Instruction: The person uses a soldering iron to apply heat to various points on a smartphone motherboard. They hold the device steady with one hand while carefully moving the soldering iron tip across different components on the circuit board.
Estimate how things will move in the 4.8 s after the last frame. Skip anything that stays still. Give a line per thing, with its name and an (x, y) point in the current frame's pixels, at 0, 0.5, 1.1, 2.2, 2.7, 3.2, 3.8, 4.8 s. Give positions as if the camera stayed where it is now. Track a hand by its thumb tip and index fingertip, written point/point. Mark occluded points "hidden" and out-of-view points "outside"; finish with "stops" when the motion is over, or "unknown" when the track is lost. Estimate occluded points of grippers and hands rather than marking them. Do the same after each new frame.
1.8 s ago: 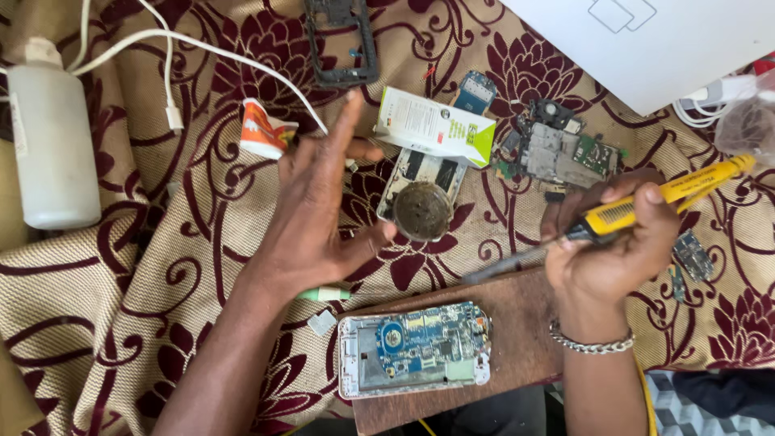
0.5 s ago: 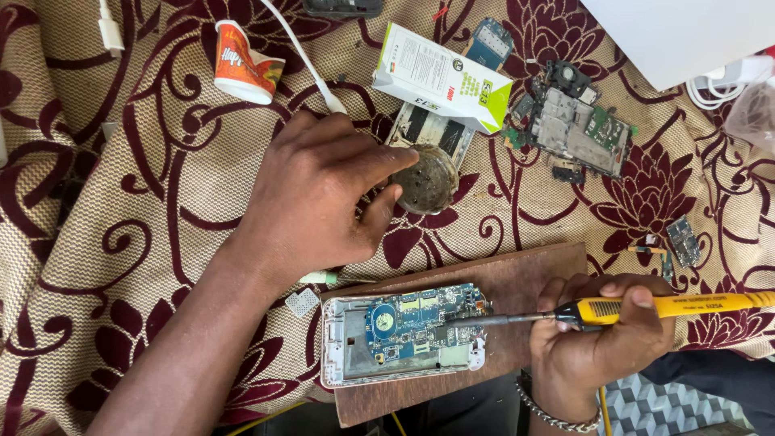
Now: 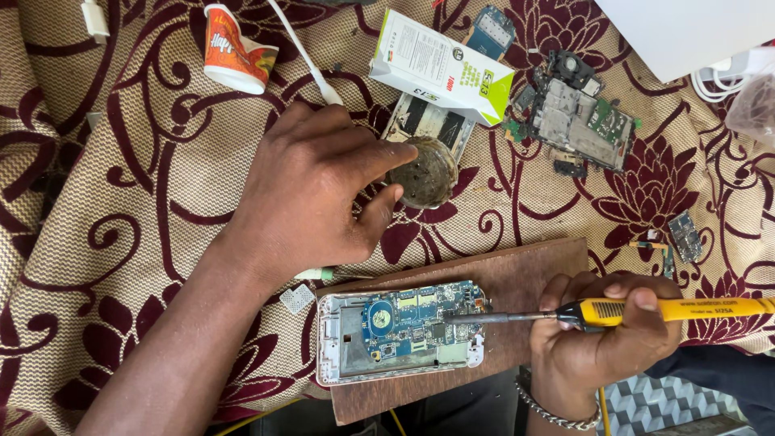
yellow soldering iron: (605, 311) (610, 320) (612, 323) (614, 324) (628, 335) (628, 338) (629, 343) (635, 341)
right hand: (650, 293)/(620, 301) (649, 299)/(623, 314) (654, 306)/(625, 314) (648, 305)/(629, 316) (678, 320)/(650, 320) (672, 325)/(653, 323) (679, 330)/(655, 329) (681, 328)/(666, 321)

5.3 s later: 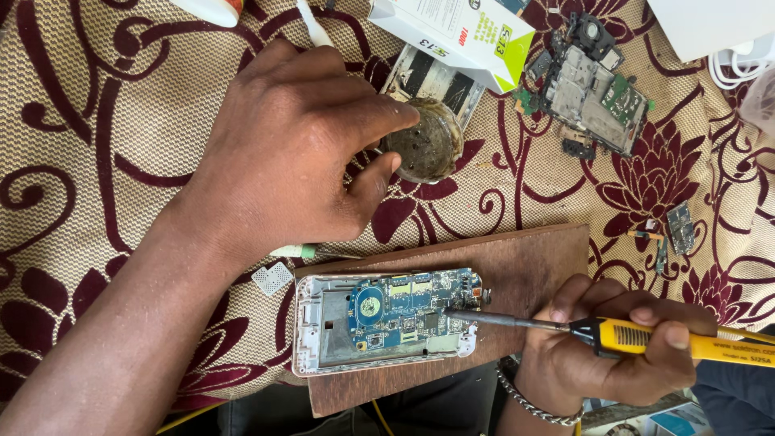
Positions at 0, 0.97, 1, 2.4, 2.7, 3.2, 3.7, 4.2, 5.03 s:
yellow soldering iron: (627, 337) (630, 335) (630, 335) (635, 333) (636, 328) (639, 325) (637, 319) (638, 320) (641, 327)
right hand: (676, 326)/(647, 318) (683, 327)/(653, 320) (682, 327)/(652, 319) (683, 325)/(657, 321) (677, 319)/(655, 322) (690, 319)/(645, 314) (688, 315)/(651, 309) (696, 322)/(643, 314) (717, 347)/(664, 317)

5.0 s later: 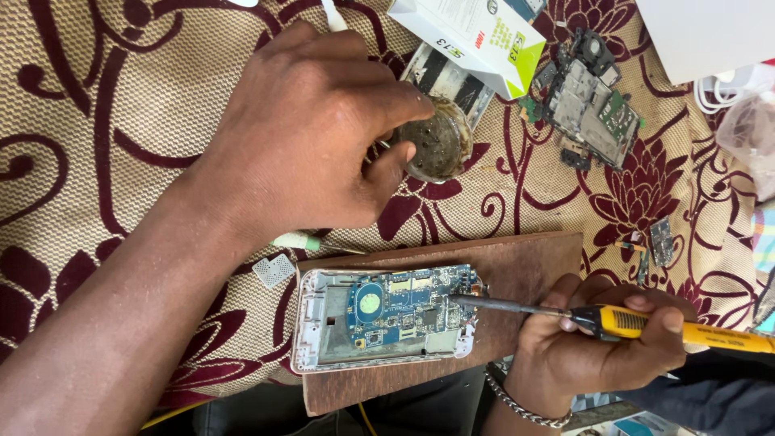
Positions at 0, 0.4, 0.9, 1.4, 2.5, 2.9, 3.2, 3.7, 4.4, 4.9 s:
yellow soldering iron: (625, 322) (618, 320) (617, 315) (616, 314) (617, 304) (621, 303) (618, 300) (618, 297) stops
left hand: (397, 145)/(419, 114) (395, 117)/(407, 106) (369, 71)/(378, 64) (359, 58)/(371, 52) (373, 64)/(379, 64) (371, 63)/(379, 64) (371, 68)/(376, 67) (375, 64)/(379, 63) (370, 61)/(374, 58) (370, 56)/(374, 58)
right hand: (693, 338)/(645, 313) (665, 316)/(620, 313) (663, 310)/(627, 309) (666, 306)/(629, 309) (679, 311)/(624, 296) (683, 305)/(622, 294) (676, 299)/(618, 296) (678, 295)/(616, 293) (667, 294)/(616, 291) (666, 291)/(611, 292)

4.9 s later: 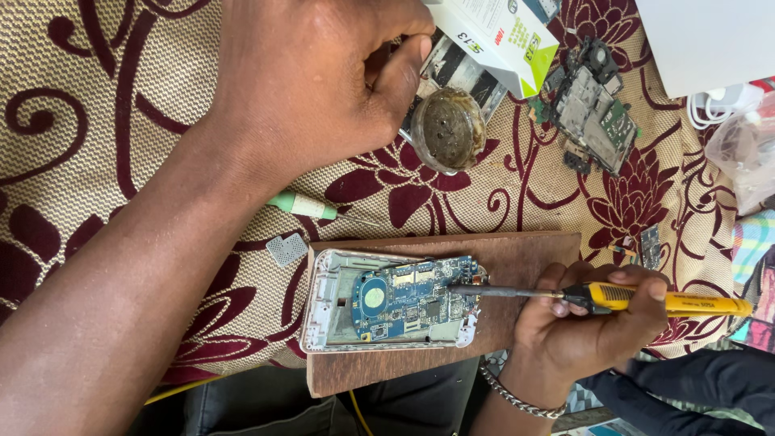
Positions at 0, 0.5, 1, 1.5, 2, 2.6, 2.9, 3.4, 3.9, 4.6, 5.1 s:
left hand: (407, 45)/(412, 48) (404, 42)/(413, 37) (404, 38)/(413, 36) (404, 40)/(412, 39) (405, 52)/(409, 47) (408, 46)/(413, 44) (403, 46)/(411, 45) (401, 43)/(408, 46) (397, 61)/(413, 59) (394, 58)/(408, 56) (398, 62)/(407, 63)
right hand: (663, 295)/(609, 295) (663, 296)/(614, 298) (669, 296)/(622, 298) (673, 295)/(625, 298) (680, 300)/(631, 297) (676, 300)/(617, 301) (674, 300)/(613, 296) (667, 297)/(612, 293) (663, 292)/(611, 294) (666, 298)/(623, 299) (659, 295)/(615, 296)

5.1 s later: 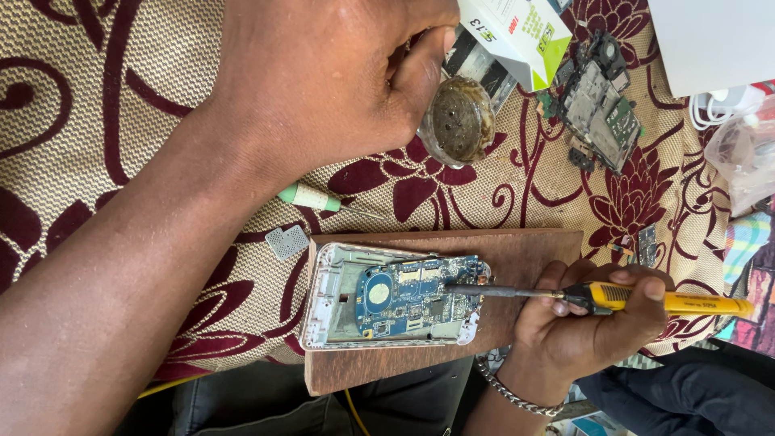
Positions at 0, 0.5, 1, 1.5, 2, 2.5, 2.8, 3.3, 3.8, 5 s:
yellow soldering iron: (613, 297) (615, 297) (618, 301) (617, 306) (616, 309) (588, 302) (571, 288) (574, 250) (538, 175) (722, 177)
opened white smartphone with blue motherboard: (392, 298) (392, 298) (392, 298) (392, 298) (392, 298) (392, 298) (392, 298) (392, 298) (420, 309) (508, 303)
left hand: (419, 44)/(428, 46) (416, 41)/(429, 39) (415, 36)/(432, 37) (414, 40)/(435, 30) (421, 27)/(432, 31) (282, 44)/(257, 126) (78, 47)/(130, 100) (108, 89)/(160, 121) (421, 351)/(379, 267) (480, 364)/(501, 269)
right hand: (663, 297)/(618, 296) (664, 300)/(615, 295) (667, 297)/(619, 299) (666, 300)/(629, 300) (659, 299)/(628, 303) (624, 288)/(619, 289) (601, 273)/(593, 275) (617, 239)/(580, 238) (552, 149)/(536, 166) (774, 129)/(739, 143)

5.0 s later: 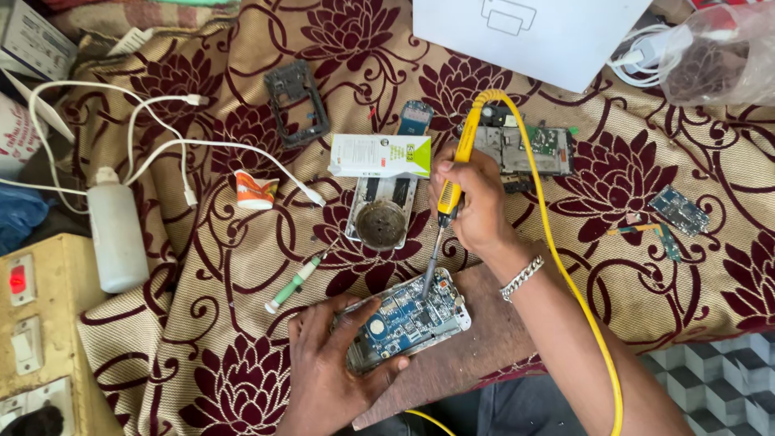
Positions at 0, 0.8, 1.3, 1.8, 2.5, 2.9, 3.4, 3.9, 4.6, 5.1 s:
yellow soldering iron: (451, 194) (437, 180) (439, 181) (439, 182) (441, 184) (442, 183) stops
opened white smartphone with blue motherboard: (402, 320) (389, 306) stops
left hand: (406, 365)/(372, 302) (390, 349)/(359, 283) stops
right hand: (443, 164)/(442, 176) (433, 153)/(431, 163) (435, 154)/(433, 161) (437, 156)/(433, 161) (440, 154)/(437, 163) (439, 154)/(436, 164) (443, 152)/(438, 163) (446, 150)/(438, 165) stops

